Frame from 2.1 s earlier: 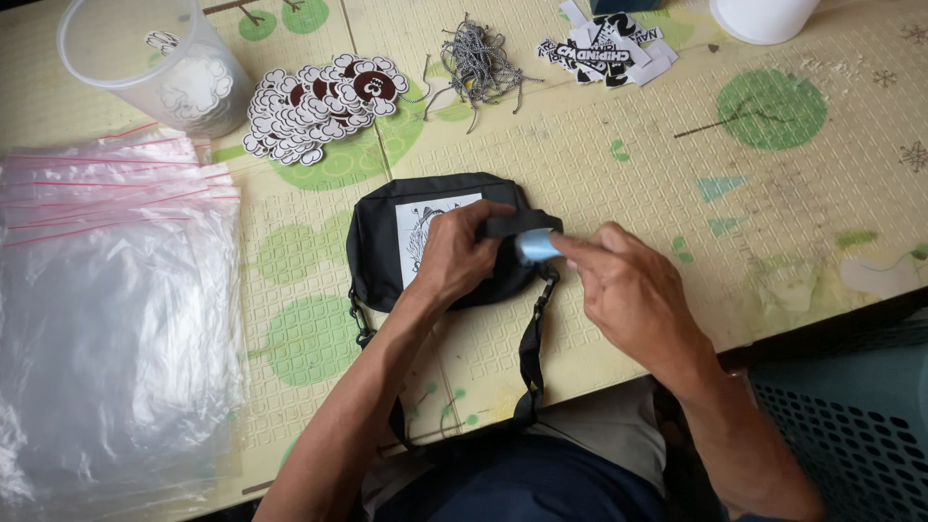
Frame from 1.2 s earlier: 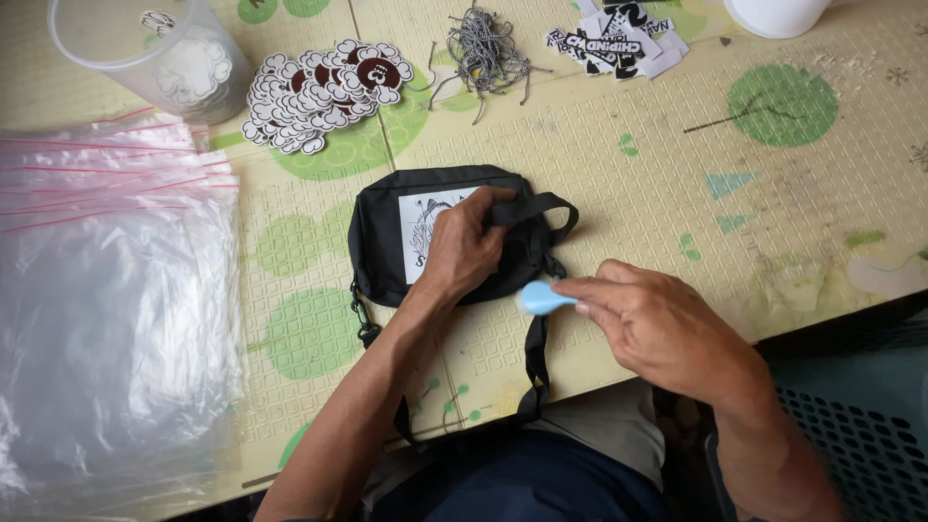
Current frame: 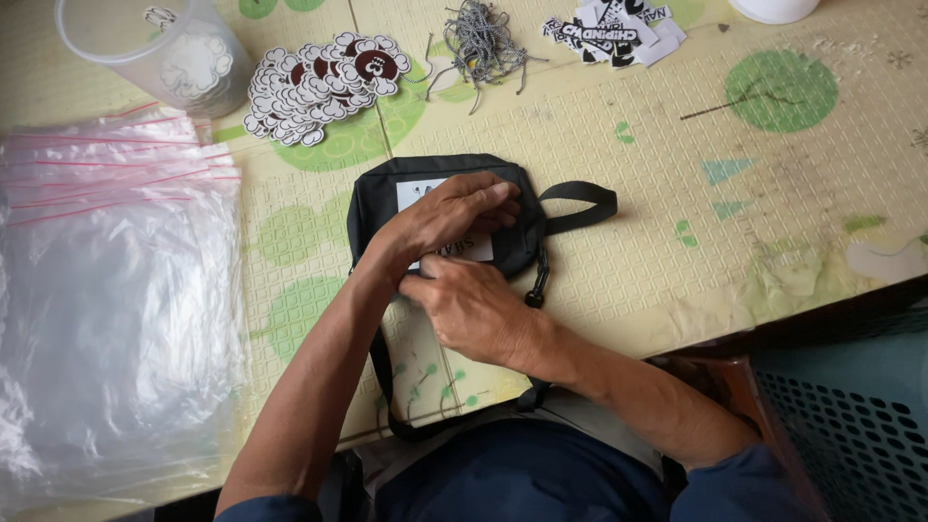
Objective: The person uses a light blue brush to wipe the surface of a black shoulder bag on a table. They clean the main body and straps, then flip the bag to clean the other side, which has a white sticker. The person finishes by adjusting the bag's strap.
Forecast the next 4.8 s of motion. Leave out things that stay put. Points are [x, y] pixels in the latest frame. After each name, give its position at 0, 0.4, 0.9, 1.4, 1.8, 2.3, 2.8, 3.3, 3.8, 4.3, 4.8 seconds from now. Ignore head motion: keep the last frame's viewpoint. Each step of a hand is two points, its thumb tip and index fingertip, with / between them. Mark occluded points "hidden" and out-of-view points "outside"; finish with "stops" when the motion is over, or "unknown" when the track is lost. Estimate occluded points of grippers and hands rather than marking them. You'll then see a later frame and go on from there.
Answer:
light blue brush: [567, 270] [590, 268] [584, 253] [575, 266] [602, 251] [613, 254] [538, 293] [565, 263] [435, 307] [516, 277] [490, 331]
left hand: [509, 183]/[519, 197] [532, 268]/[529, 208] [515, 244]/[525, 207] [511, 240]/[520, 206] [503, 232]/[517, 207] [501, 229]/[510, 213] [522, 233]/[527, 225] [488, 289]/[491, 245] [474, 234]/[477, 238] [475, 236]/[474, 242] [483, 248]/[474, 247]
right hand: [418, 296]/[409, 296] [605, 282]/[575, 250] [603, 273]/[582, 255] [589, 280]/[566, 263] [615, 269]/[596, 246] [629, 268]/[599, 249] [550, 304]/[521, 284] [575, 280]/[563, 260] [450, 325]/[430, 302] [538, 309]/[517, 280] [500, 352]/[478, 311]

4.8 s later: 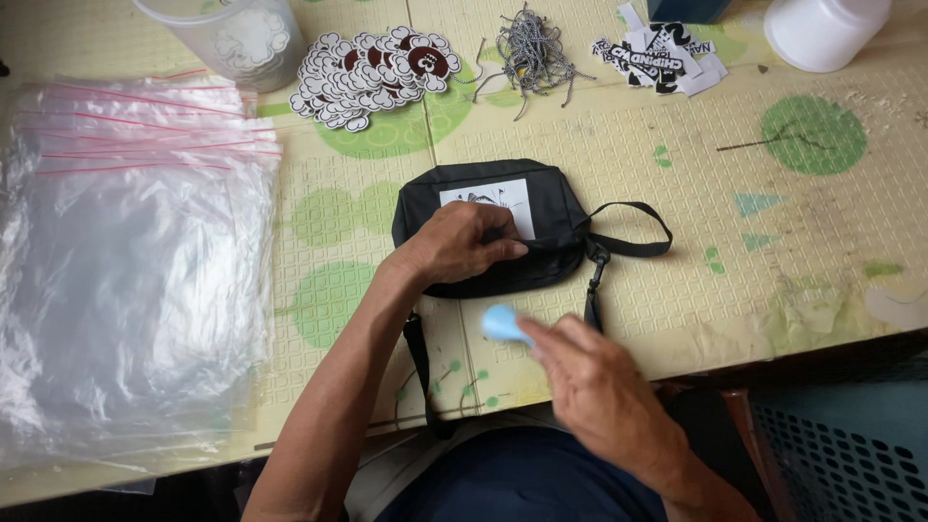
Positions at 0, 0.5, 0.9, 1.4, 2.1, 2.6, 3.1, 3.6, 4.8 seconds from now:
light blue brush: [525, 334] [552, 308] [429, 299] [725, 222] [714, 223] stops
left hand: [520, 252]/[509, 250] [522, 228]/[499, 230] [523, 218]/[510, 229] [534, 291]/[521, 267] [415, 248]/[413, 227] [398, 302]/[386, 271] [391, 262]/[411, 254] [400, 257]/[407, 264] [395, 258]/[412, 252]
right hand: [534, 355]/[515, 312] [564, 320]/[543, 291] [453, 322]/[438, 301] [725, 242]/[731, 207] [579, 305]/[566, 279] [487, 274]/[490, 277] [469, 291]/[467, 280] [399, 288]/[407, 296] [503, 288]/[504, 287]

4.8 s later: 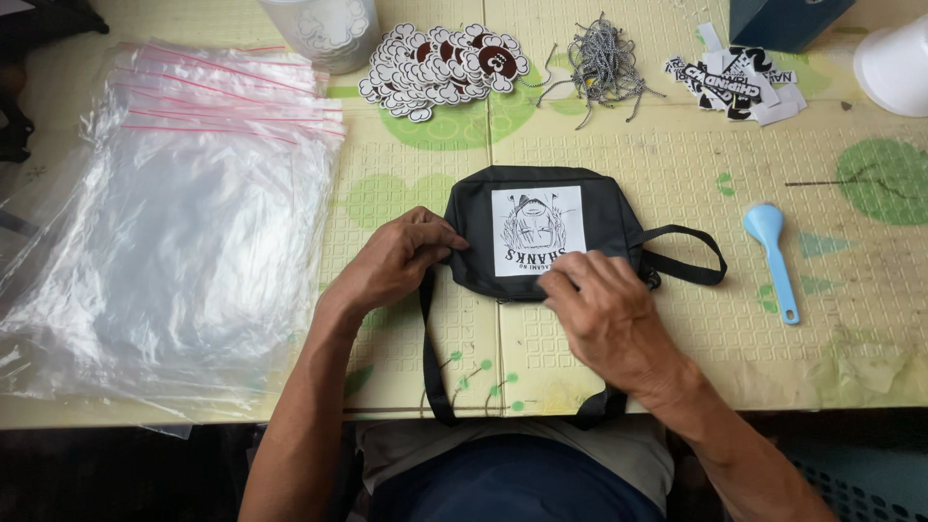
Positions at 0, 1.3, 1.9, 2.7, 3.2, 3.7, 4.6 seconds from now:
black shoulder bag with white patch: [542, 233] [542, 229] [542, 226] [545, 222] [543, 222] [544, 220] [544, 214]
left hand: [446, 250]/[463, 247] [465, 270]/[473, 268] [520, 289]/[524, 284] [520, 268]/[525, 271] [588, 319]/[560, 292] [562, 280]/[576, 276] [578, 273]/[587, 254]
right hand: [550, 295]/[551, 294] [501, 275]/[521, 268] [617, 332]/[612, 330] [595, 247]/[582, 236] [591, 248]/[582, 238] [573, 254]/[580, 238] [573, 254]/[579, 228]

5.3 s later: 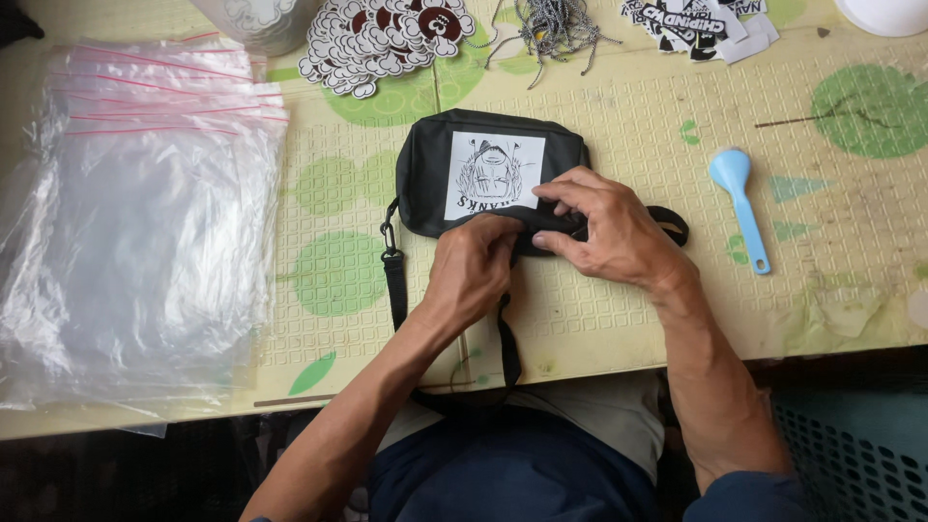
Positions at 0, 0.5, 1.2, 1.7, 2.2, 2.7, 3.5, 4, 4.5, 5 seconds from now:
left hand: [505, 236]/[524, 227] [502, 244]/[508, 222] [490, 254]/[507, 211] [535, 273]/[533, 234] [579, 287]/[539, 209] [453, 232]/[474, 228] [523, 286]/[533, 266] [553, 301]/[534, 237] [600, 301]/[549, 223] [525, 288]/[519, 269]
right hand: [537, 238]/[533, 192] [530, 220]/[533, 200] [555, 158]/[548, 143] [558, 220]/[547, 201] [560, 224]/[545, 219] [537, 284]/[513, 280] [541, 222]/[555, 231] [544, 223]/[549, 235] [548, 234]/[552, 240] [548, 225]/[551, 229]

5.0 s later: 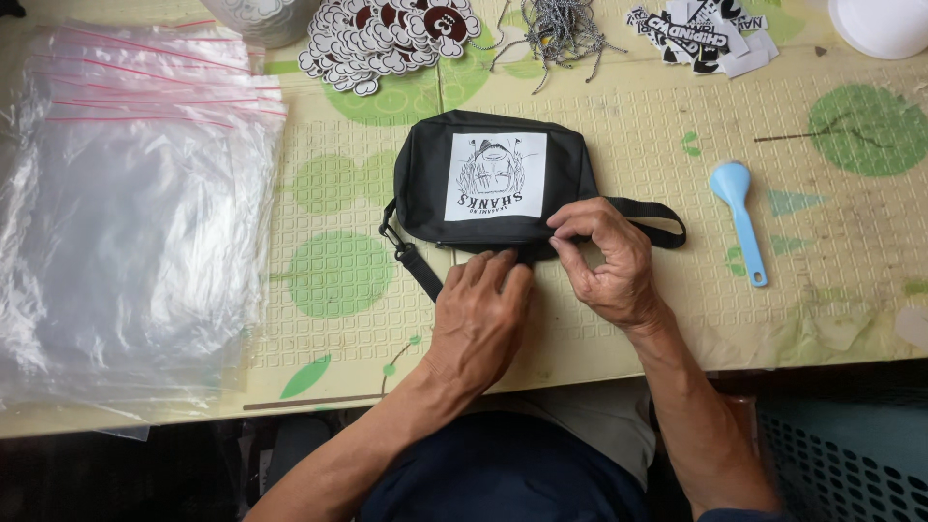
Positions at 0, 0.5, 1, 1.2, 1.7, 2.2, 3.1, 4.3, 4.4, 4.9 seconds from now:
left hand: [525, 295]/[520, 276] [522, 276]/[508, 257] [522, 234]/[523, 247] [541, 261]/[539, 261] [517, 248]/[516, 252] [517, 288]/[509, 277] [511, 249]/[509, 253] [510, 261]/[517, 259] [512, 261]/[518, 264] [517, 261]/[514, 270]
right hand: [551, 233]/[555, 237] [543, 242]/[546, 242] [545, 236]/[545, 235] [549, 230]/[546, 233] [543, 237]/[544, 236] [544, 241]/[545, 237] [539, 244]/[530, 249] [542, 243]/[530, 248] [540, 243]/[529, 250] [532, 253]/[523, 255]

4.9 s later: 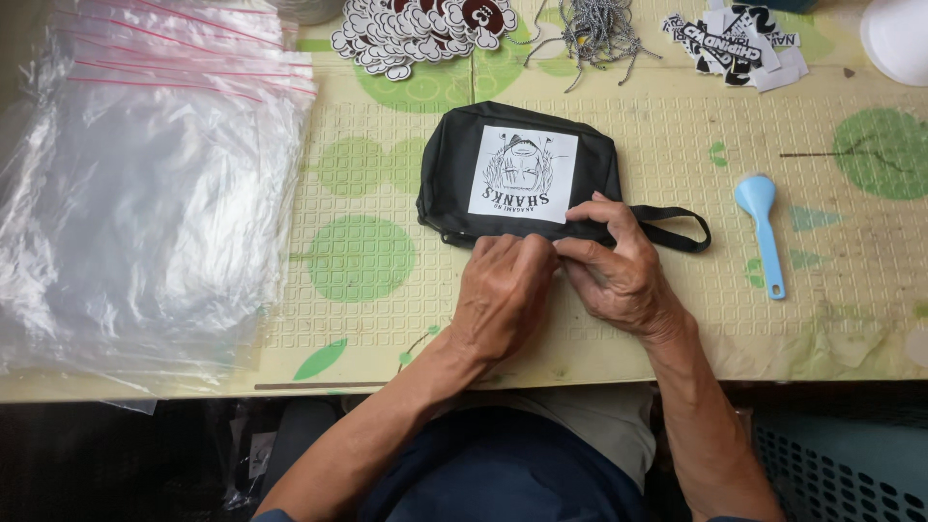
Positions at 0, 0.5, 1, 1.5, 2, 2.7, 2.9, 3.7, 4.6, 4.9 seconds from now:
left hand: [548, 257]/[543, 266] [425, 200]/[444, 188] [422, 197]/[440, 183] [425, 197]/[443, 185] [428, 198]/[449, 186] [443, 196]/[451, 189] [459, 196]/[456, 194] [527, 225]/[522, 226] [552, 240]/[567, 228] [554, 231]/[563, 227]
right hand: [561, 250]/[553, 251] [543, 259]/[560, 260] [457, 231]/[464, 244] [496, 245]/[502, 253] [555, 265]/[553, 264] [597, 232]/[596, 239] [587, 238]/[594, 238] [605, 229]/[608, 234] [582, 244]/[599, 247] [562, 234]/[585, 242]

